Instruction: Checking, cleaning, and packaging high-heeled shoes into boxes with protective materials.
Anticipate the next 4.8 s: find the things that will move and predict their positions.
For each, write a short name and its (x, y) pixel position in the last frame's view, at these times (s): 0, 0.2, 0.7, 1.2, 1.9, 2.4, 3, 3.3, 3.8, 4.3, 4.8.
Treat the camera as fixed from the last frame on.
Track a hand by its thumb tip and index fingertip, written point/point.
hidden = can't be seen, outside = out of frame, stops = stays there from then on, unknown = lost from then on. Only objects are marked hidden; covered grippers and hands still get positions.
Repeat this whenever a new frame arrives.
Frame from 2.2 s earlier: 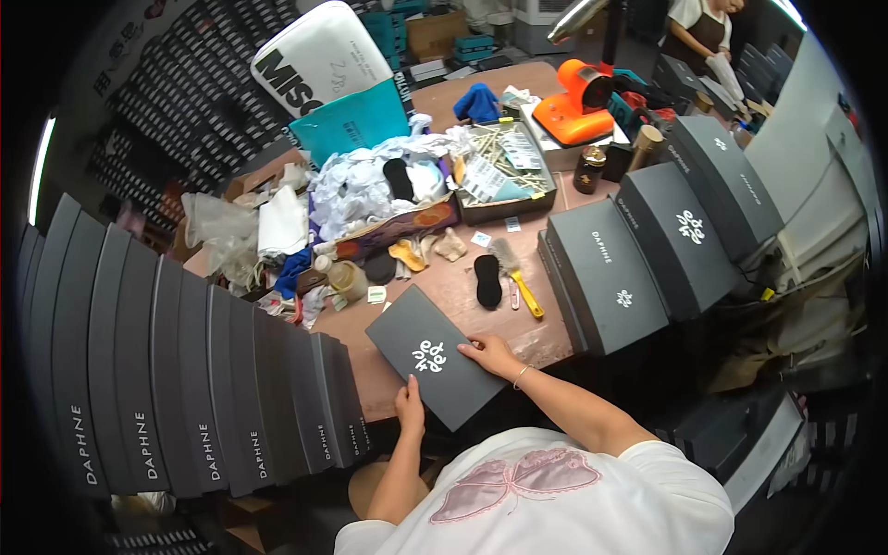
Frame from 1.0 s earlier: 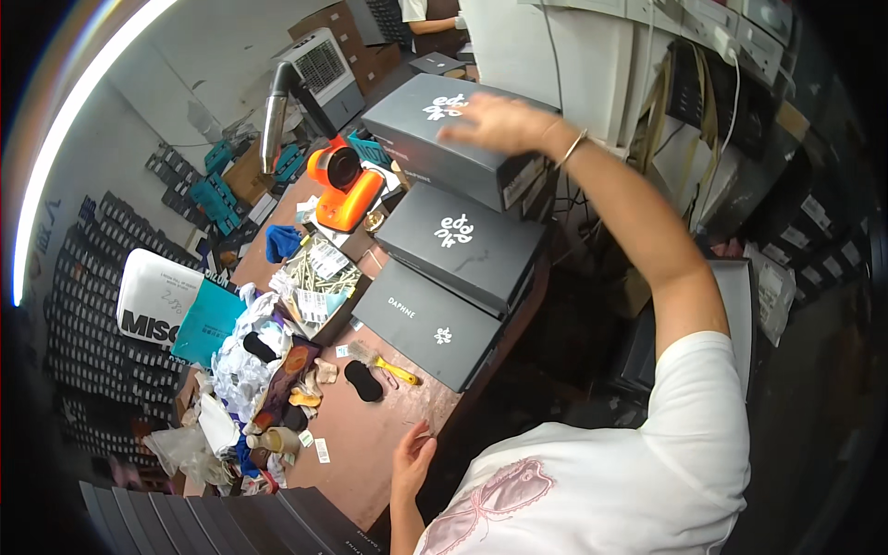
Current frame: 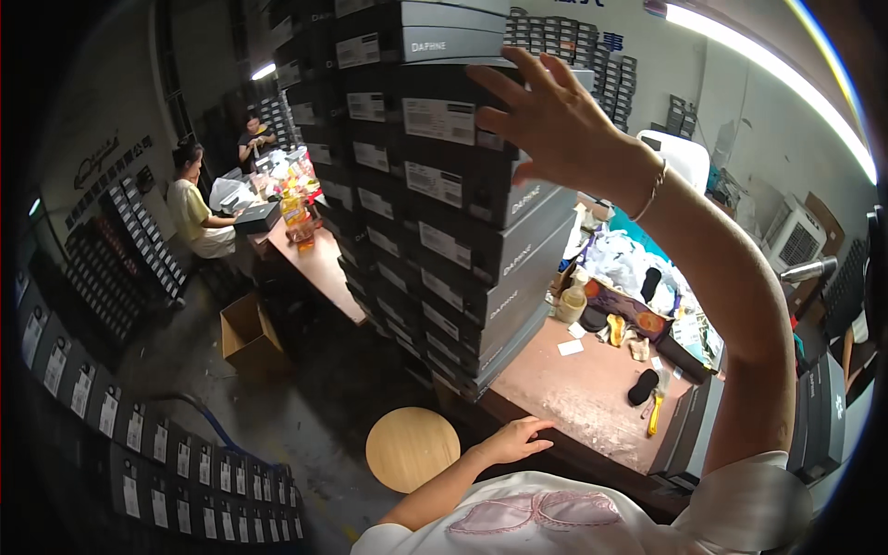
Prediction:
gray shoebox base: (472, 130) (518, 126) (598, 385) (585, 397) (582, 439) (587, 402) (603, 386) (613, 381) (625, 379) (638, 372) (635, 357)
gray shoebox lid with white interior: (499, 75) (528, 72) (611, 340) (595, 371) (598, 396) (527, 378) stops
beige high-heeled shoe: hidden hidden hidden hidden hidden (594, 393) (594, 393) hidden hidden hidden (622, 387)
white translucent shoe bag: hidden hidden hidden hidden hidden (601, 385) (601, 385) hidden hidden hidden (649, 339)
left hand: (550, 444)/(552, 422) (561, 430)/(565, 407) (571, 341)/(596, 342) (559, 373)/(575, 376) (575, 378)/(568, 380) (525, 360)/(529, 332) (569, 414)/(569, 411) (600, 369)/(590, 372) (610, 361)/(595, 366) (618, 358)/(601, 363) (597, 407)/(592, 404)
right hand: (516, 162)/(481, 111) (593, 171)/(575, 136) (645, 414)/(647, 398) (621, 421)/(624, 402) (635, 397)/(622, 404) (598, 406)/(606, 385) (613, 446)/(616, 444) (601, 443)/(602, 439) (608, 492)/(604, 488) (603, 479)/(600, 476) (663, 400)/(661, 396)

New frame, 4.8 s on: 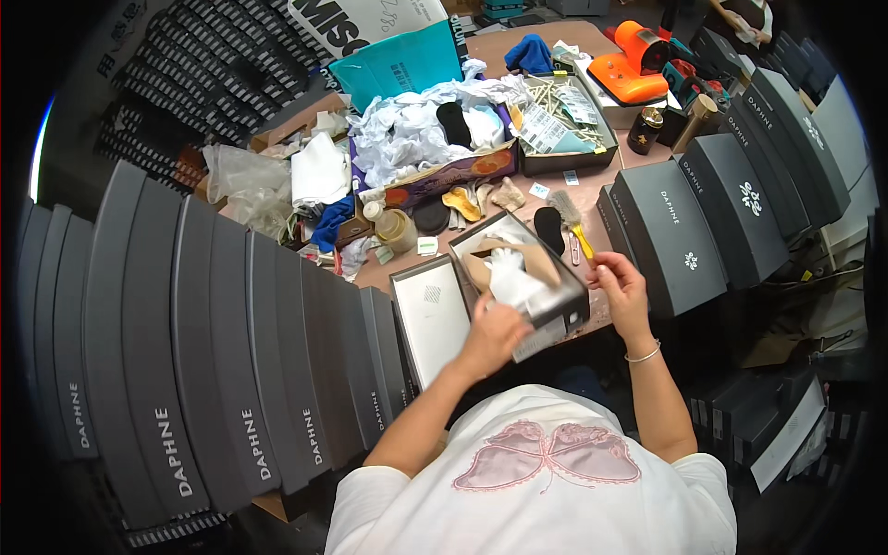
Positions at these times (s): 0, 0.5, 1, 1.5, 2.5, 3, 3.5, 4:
gray shoebox base: (519, 283) (494, 267) stops
beige high-heeled shoe: (479, 273) (485, 287) (494, 325) (477, 298) (475, 319) (487, 315) (473, 318) (431, 316)
beige high-heeled shoe: (534, 262) (532, 300) (550, 262) (550, 262) (550, 262) (529, 274) (510, 285) (493, 294)
white translucent shoe bag: (516, 284) (483, 263) (483, 263) (483, 263) (483, 263) (483, 263) (483, 263) (528, 214)
crumpled white paper stuffing: hidden hidden (517, 325) (517, 264) (521, 255) (477, 303) (461, 295) hidden
left hand: (527, 331)/(518, 329) (521, 345)/(519, 325) (491, 277)/(533, 290) (451, 290)/(486, 283) (461, 314)/(490, 313) (482, 306)/(480, 300) (461, 316)/(485, 310) (520, 319)/(494, 306)
right hand: (596, 270)/(589, 261) (521, 273)/(515, 260) (513, 307)/(498, 297) (524, 277)/(519, 245) (526, 269)/(521, 260) (487, 308)/(479, 288) (491, 311)/(490, 252) (573, 251)/(567, 238)

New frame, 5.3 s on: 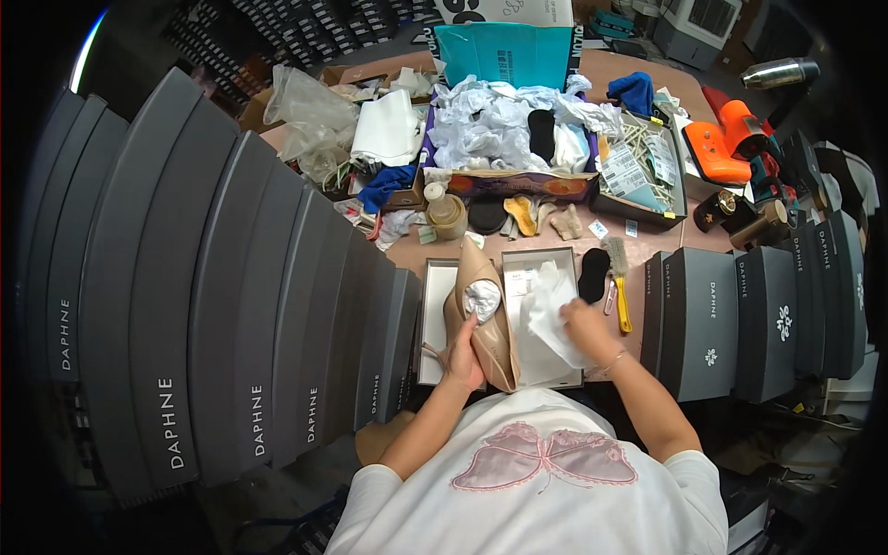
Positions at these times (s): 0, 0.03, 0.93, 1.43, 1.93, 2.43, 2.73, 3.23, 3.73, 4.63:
beige high-heeled shoe: (452, 319) (452, 319) (452, 319) (452, 319) (452, 319) (451, 314) (484, 327) (501, 342) (492, 340) (492, 343)
beige high-heeled shoe: (483, 314) (487, 312) (516, 331) (528, 334) (524, 307) (533, 311) (547, 316) (564, 339) (550, 334) (555, 339)
white translucent shoe bag: (551, 314) (547, 313) (566, 326) stops
crumpled white paper stuffing: (481, 298) (487, 298) (518, 324) (527, 313) hidden hidden hidden hidden hidden hidden
left hand: (467, 312)/(497, 311) (468, 312)/(498, 310) (505, 326)/(518, 321) (535, 359)/(526, 334) (528, 329)/(526, 312) (442, 316)/(432, 302) (490, 324)/(503, 327) (509, 327)/(526, 363) (498, 330)/(520, 353) (502, 334)/(521, 352)
right hand: (560, 322)/(557, 315) (552, 332)/(550, 326) (539, 348)/(529, 335) (533, 317)/(538, 299) (536, 345)/(550, 281) (539, 350)/(543, 324) (565, 365)/(543, 338) (574, 391)/(546, 361) (561, 386)/(537, 361) (564, 382)/(538, 363)

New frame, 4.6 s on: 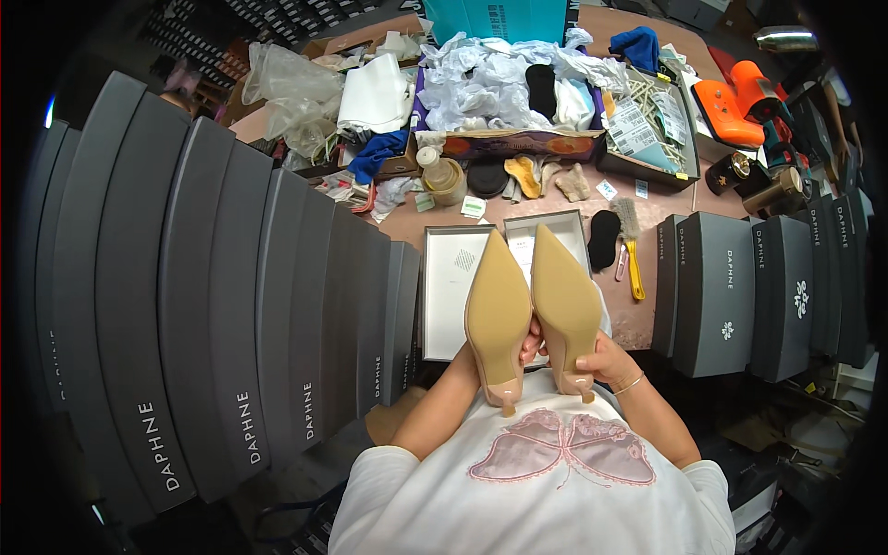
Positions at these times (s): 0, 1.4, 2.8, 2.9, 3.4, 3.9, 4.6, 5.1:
beige high-heeled shoe: (498, 318) (487, 307) (538, 295) (541, 284) (538, 285) (486, 261) (450, 287) (450, 287)
beige high-heeled shoe: (566, 309) (556, 287) (576, 307) (639, 289) (644, 268) (654, 275) (659, 285) (594, 305)
white translucent shoe bag: (578, 297) (578, 297) (578, 297) (578, 297) (578, 297) (578, 297) (556, 234) (569, 214)
left hand: (509, 306)/(530, 325) (472, 302)/(476, 287) (537, 291)/(533, 281) (546, 310)/(533, 307) (555, 327)/(536, 322) (475, 320)/(469, 299) (514, 185)/(520, 166) (571, 248)/(567, 240)
right hand: (577, 357)/(549, 335) (558, 332)/(564, 299) (604, 371)/(585, 332) (643, 362)/(627, 324) (654, 321)/(641, 290) (661, 331)/(648, 298) (697, 323)/(657, 300) (622, 340)/(601, 311)

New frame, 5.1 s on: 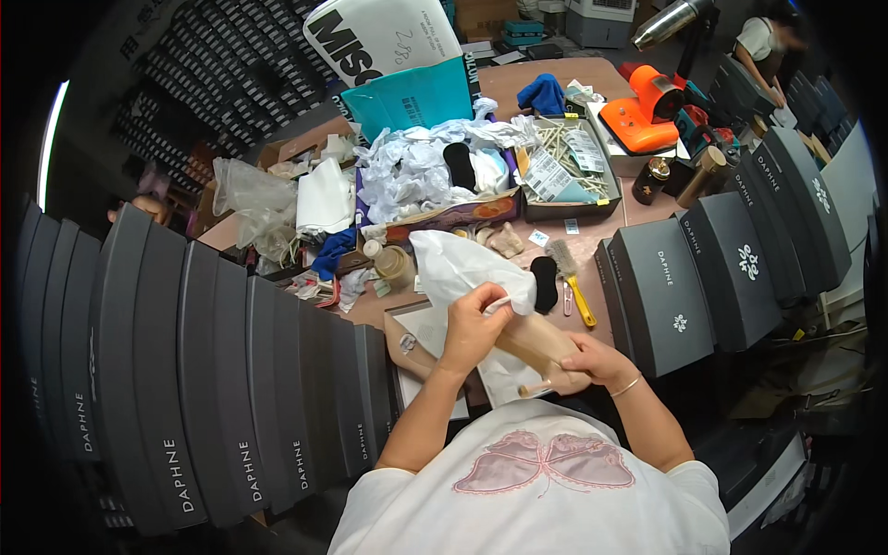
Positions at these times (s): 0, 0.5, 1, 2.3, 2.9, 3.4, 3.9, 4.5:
beige high-heeled shoe: (409, 350) (409, 350) (409, 350) (409, 350) (453, 339) (517, 407) hidden hidden
white translucent shoe bag: (469, 273) (501, 288) (602, 308) (586, 311) stops
white translucent shoe bag: (505, 379) (510, 363) (514, 351) (455, 403) (417, 425) (464, 435) (540, 525) (517, 440)
left hand: (496, 300)/(491, 294) (534, 391)/(554, 372) (514, 354)/(505, 329) (446, 449)/(444, 435) (420, 403)/(416, 394) (458, 392)/(453, 379) (557, 476)/(583, 465) (494, 443)/(476, 414)
right hand: (566, 365)/(546, 346) (524, 319)/(514, 302) (593, 325)/(591, 304) (462, 430)/(473, 429) (479, 350)/(468, 339) (548, 402)/(519, 398) (577, 436)/(547, 417) (501, 401)/(505, 368)

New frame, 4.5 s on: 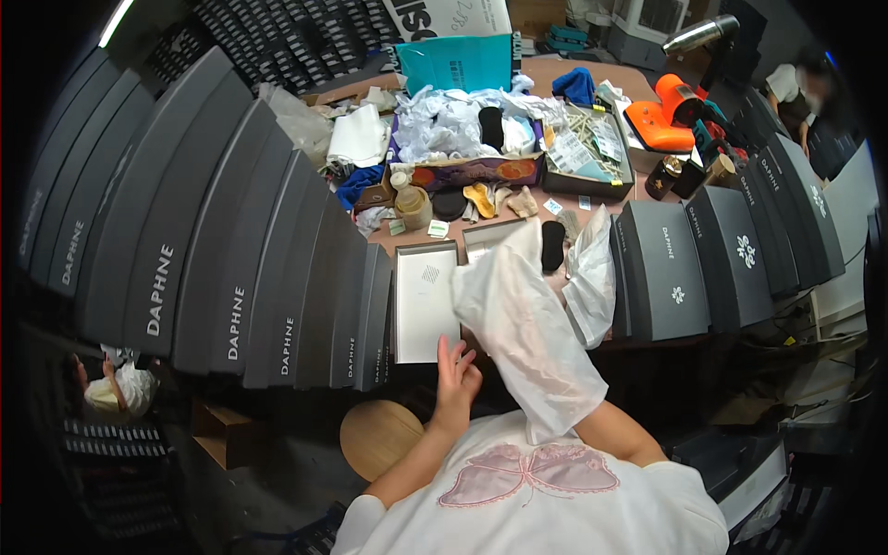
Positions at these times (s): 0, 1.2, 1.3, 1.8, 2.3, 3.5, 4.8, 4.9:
gray shoebox base: (495, 264) (495, 264) (495, 264) (495, 264) (495, 264) (509, 294) hidden hidden
white translucent shoe bag: (590, 277) (593, 263) (597, 248) (534, 277) (502, 278) (506, 293) hidden hidden
white translucent shoe bag: (527, 327) (551, 207) (551, 207) (551, 207) (551, 207) hidden hidden hidden
left hand: (489, 370)/(475, 341) (528, 291)/(528, 280) (540, 284)/(539, 280) (527, 297)/(519, 258) (502, 321)/(500, 313) (461, 343)/(448, 340) (561, 343)/(560, 311) (547, 343)/(545, 312)
right hand: (501, 334)/(510, 302) (591, 276)/(592, 267) (616, 241)/(617, 239) (586, 304)/(563, 304) (525, 315)/(524, 280) (543, 315)/(546, 294) (610, 230)/(609, 152) (476, 251)/(414, 159)

